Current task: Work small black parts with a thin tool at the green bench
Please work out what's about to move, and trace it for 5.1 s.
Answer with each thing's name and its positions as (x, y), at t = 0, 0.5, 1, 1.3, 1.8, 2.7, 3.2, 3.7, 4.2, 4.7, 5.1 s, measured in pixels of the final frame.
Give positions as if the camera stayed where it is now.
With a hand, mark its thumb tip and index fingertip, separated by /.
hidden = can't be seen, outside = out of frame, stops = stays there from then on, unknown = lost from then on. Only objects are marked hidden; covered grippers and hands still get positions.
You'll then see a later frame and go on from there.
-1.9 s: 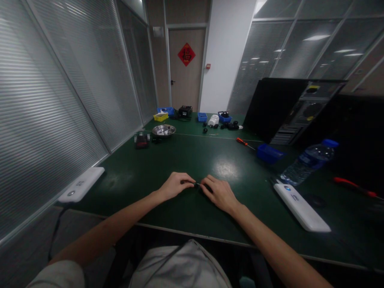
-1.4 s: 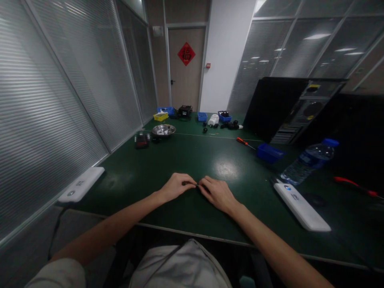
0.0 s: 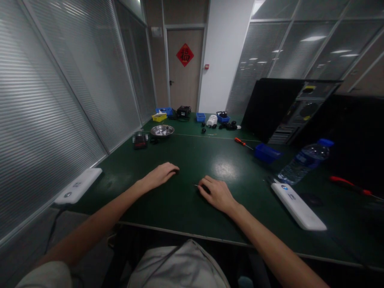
small black cap-like part: (176, 171) (123, 155) hidden hidden hidden (129, 156) (189, 179) stops
left hand: (173, 173)/(178, 171) (124, 156)/(126, 154) (124, 156)/(126, 155) (124, 157)/(124, 157) (123, 156)/(124, 155) (135, 155)/(133, 155) (192, 180)/(193, 179) (192, 185)/(194, 183) stops

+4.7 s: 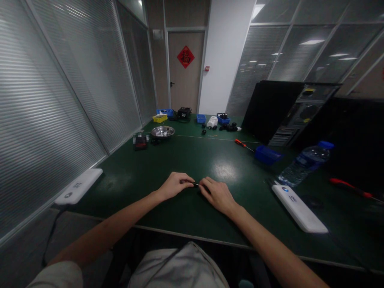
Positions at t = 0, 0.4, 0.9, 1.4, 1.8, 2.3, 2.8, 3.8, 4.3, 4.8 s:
left hand: (194, 185)/(196, 184) (194, 186)/(196, 184) (196, 189)/(197, 187) (196, 188)/(197, 186) (193, 180)/(194, 181) (192, 183)/(196, 182) (190, 184)/(193, 182) (119, 157)/(120, 156) (119, 160)/(121, 159) unknown

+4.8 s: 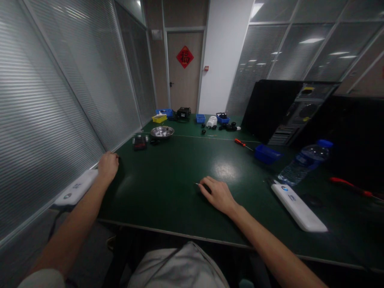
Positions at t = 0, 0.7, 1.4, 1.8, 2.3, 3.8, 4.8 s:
small black cap-like part: hidden (166, 169) (189, 182) (189, 182) (189, 183) (189, 180) hidden

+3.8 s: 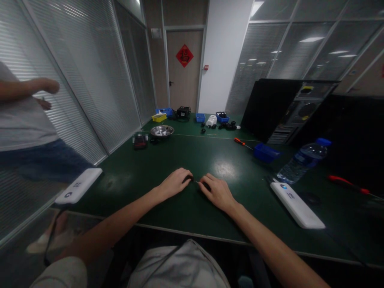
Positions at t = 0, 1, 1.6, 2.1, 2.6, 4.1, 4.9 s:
small black cap-like part: (188, 178) hidden hidden (181, 176) (188, 181) stops
left hand: (191, 181)/(194, 178) (124, 156)/(127, 155) (123, 157)/(126, 156) (179, 177)/(185, 172) (192, 185)/(195, 182) (193, 187)/(197, 186) (190, 188)/(195, 183)

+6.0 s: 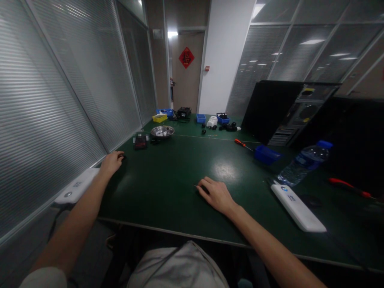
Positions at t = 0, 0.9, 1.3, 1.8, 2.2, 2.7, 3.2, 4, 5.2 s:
small black cap-like part: (121, 157) hidden hidden hidden hidden (185, 184) stops
left hand: (123, 157)/(125, 154) (121, 158)/(125, 156) (122, 157)/(123, 157) (123, 158)/(124, 158) (141, 159)/(141, 160) (192, 190)/(189, 189) (191, 189)/(192, 187) (192, 189)/(195, 188) (185, 188)/(190, 187)

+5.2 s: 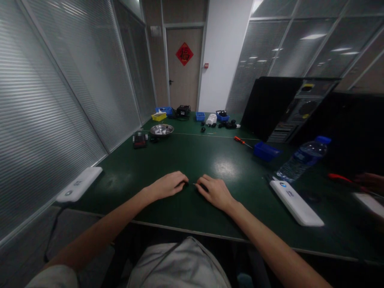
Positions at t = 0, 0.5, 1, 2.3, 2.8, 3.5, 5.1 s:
small black cap-like part: (184, 182) (125, 156) (122, 156) hidden hidden hidden (125, 156)
left hand: (184, 185)/(189, 184) (129, 158)/(130, 155) (124, 156)/(126, 154) (124, 156)/(126, 156) (124, 156)/(125, 156) (124, 157)/(124, 156) (256, 188)/(258, 186)
right hand: (197, 186)/(198, 187) (198, 185)/(199, 187) (198, 186)/(199, 187) (198, 186)/(199, 187) (198, 186)/(199, 187) (199, 185)/(200, 185) (256, 186)/(259, 178)

